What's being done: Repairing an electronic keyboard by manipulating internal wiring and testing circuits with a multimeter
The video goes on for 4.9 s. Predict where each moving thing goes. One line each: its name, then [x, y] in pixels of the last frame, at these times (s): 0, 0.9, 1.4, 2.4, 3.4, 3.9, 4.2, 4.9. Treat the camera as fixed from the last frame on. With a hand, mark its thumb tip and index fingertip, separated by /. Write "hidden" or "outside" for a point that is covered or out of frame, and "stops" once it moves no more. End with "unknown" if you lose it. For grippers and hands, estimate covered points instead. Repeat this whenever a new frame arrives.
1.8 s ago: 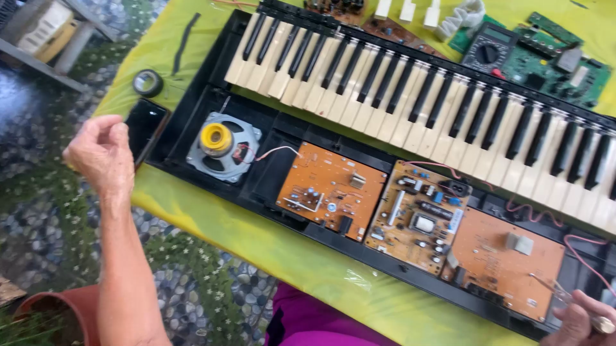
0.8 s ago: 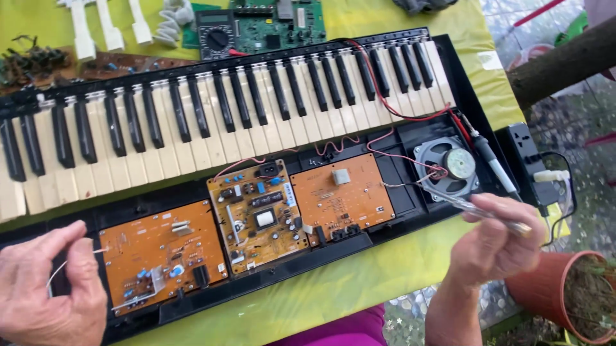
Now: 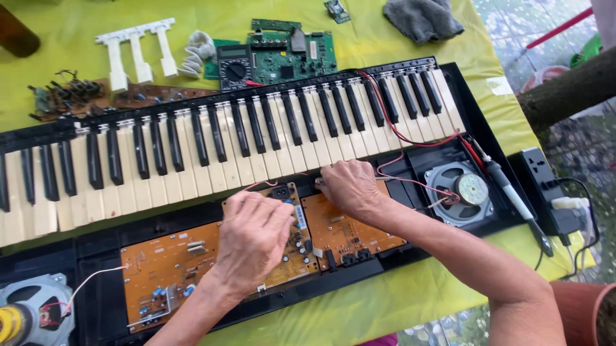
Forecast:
clear tester screwdriver with brass cap: [320, 183] [320, 184] [322, 182] [317, 185] [366, 217] [400, 198] [388, 177] [384, 182]
left hand: [293, 218]/[291, 206] [298, 203]/[297, 199] [296, 203]/[294, 200] [296, 206]/[293, 203] [333, 193]/[346, 199] [376, 180]/[385, 188] [373, 201]/[366, 198] [363, 220]/[358, 197]
right hand: [318, 185]/[334, 180] [329, 182]/[334, 178] [338, 182]/[338, 180] [335, 181]/[335, 183] [339, 190]/[338, 192] [387, 177]/[384, 182] [389, 181]/[391, 176] [386, 179]/[386, 176]

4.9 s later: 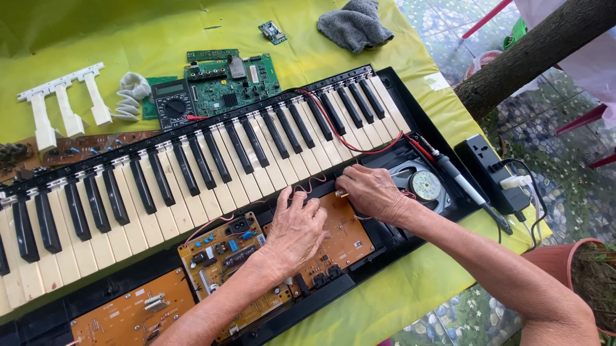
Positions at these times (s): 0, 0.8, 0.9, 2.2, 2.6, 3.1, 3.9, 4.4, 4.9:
clear tester screwdriver with brass cap: [343, 193] [340, 193] [338, 191] [341, 190] [337, 196] [339, 197] [336, 192] [369, 185] [379, 182]
left hand: [328, 236]/[319, 214] [323, 232]/[319, 212] [323, 232]/[318, 213] [321, 233]/[318, 213] [320, 231]/[318, 213] [318, 231]/[318, 213] [318, 231]/[319, 212] [335, 203]/[338, 194] [334, 196]/[339, 194]
right hand: [344, 190]/[344, 187] [340, 190]/[346, 187] [340, 191]/[344, 187] [336, 185]/[346, 188] [340, 185]/[345, 188] [343, 187]/[346, 188] [341, 185]/[346, 185] [358, 193]/[355, 181] [369, 184]/[364, 175]

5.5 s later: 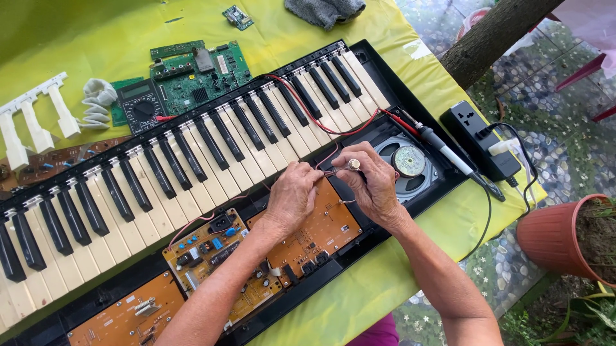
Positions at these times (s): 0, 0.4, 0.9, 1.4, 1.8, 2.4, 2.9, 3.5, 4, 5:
clear tester screwdriver with brass cap: [348, 166] [350, 167] [349, 165] [345, 164] [347, 161] [343, 162] [343, 163] [339, 164] [326, 175] [289, 192]
left hand: [316, 190]/[321, 178] [315, 190]/[321, 178] [315, 191]/[321, 178] [316, 191]/[321, 177] [315, 191]/[320, 178] [315, 192]/[320, 177] [314, 191]/[319, 180] [300, 179]/[304, 171] [256, 205]/[260, 197] [259, 205]/[262, 205]
right hand: [338, 168]/[335, 162] [339, 169]/[335, 161] [336, 168]/[339, 154] [330, 165]/[339, 147] [334, 161]/[340, 148] [343, 161]/[333, 147] [341, 162]/[343, 151] [334, 161]/[338, 152] [311, 178]/[311, 168] [282, 196]/[279, 189]

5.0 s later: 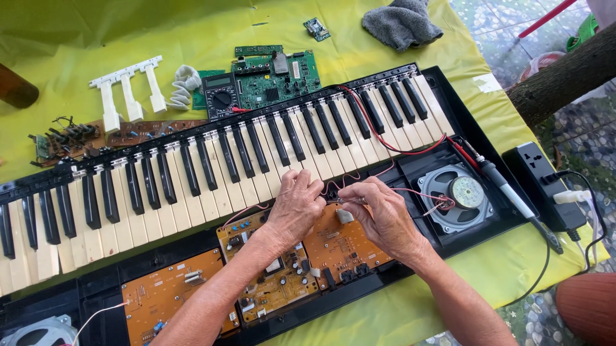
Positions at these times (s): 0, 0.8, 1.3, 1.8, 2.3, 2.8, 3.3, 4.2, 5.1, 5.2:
clear tester screwdriver with brass cap: [352, 200] [355, 195] [360, 190] [360, 193] [362, 194] [364, 193] [368, 190] hidden [355, 192] [349, 192]
left hand: [310, 206]/[314, 207] [316, 199]/[319, 199] [319, 194]/[319, 198] [319, 195]/[320, 198] [314, 195]/[318, 198] [317, 197]/[319, 198] [317, 198]/[320, 199] [341, 186]/[342, 191] [368, 276]/[355, 225] [370, 282]/[355, 228]
right hand: [344, 202]/[344, 195] [347, 195]/[348, 189] [348, 189]/[356, 186] [348, 191]/[355, 186] [348, 190]/[358, 186] [350, 191]/[361, 187] [354, 189]/[365, 184] [343, 189]/[340, 182] [348, 200]/[347, 204] [345, 201]/[344, 203]

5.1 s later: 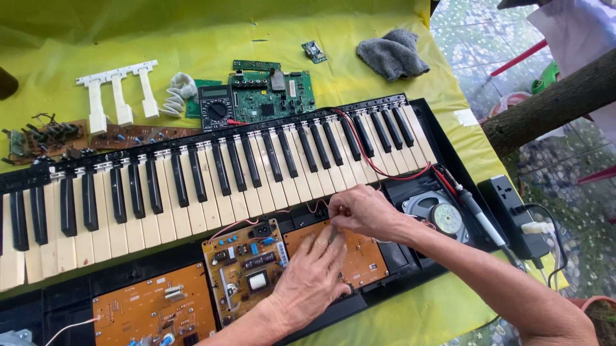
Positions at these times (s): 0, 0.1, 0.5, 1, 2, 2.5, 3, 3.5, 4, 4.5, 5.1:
clear tester screwdriver with brass cap: [345, 210] [339, 210] [331, 215] hidden hidden [359, 218] [363, 222] [361, 224] [360, 224] [355, 226] [338, 223]
left hand: [353, 294]/[344, 243] [355, 300]/[343, 245] [360, 310]/[341, 250] [360, 308]/[342, 252] [360, 305]/[343, 254] [355, 295]/[345, 255] [317, 226]/[315, 227] [322, 224]/[317, 225] stops
right hand: [337, 217]/[336, 221] [334, 218]/[334, 220] [328, 223]/[328, 223] [328, 219]/[330, 216] [325, 221]/[334, 214] [352, 224]/[349, 217] [353, 225]/[355, 221] [353, 227]/[351, 224] [352, 226]/[351, 221] [346, 226]/[346, 221] [342, 225]/[345, 224]

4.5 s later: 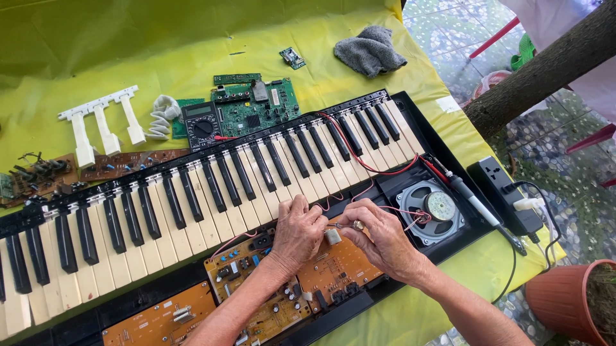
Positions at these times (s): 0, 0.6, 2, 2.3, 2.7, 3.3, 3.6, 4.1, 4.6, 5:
clear tester screwdriver with brass cap: [350, 226] [333, 225] hidden hidden hidden hidden hidden hidden [341, 217] [342, 215]
left hand: [323, 228]/[319, 227] [324, 228]/[318, 227] [321, 228]/[316, 227] [320, 227]/[314, 229] [319, 227]/[315, 228] [317, 228]/[318, 227] [325, 222]/[328, 218] [342, 226]/[333, 228] stops
right hand: [341, 227]/[341, 222] [338, 226]/[341, 225] [325, 223]/[330, 218] [322, 228]/[328, 227] [326, 225]/[328, 225] [323, 221]/[330, 218] [322, 216]/[327, 212] [328, 222]/[327, 220] [329, 223]/[324, 217] [326, 222]/[331, 212]

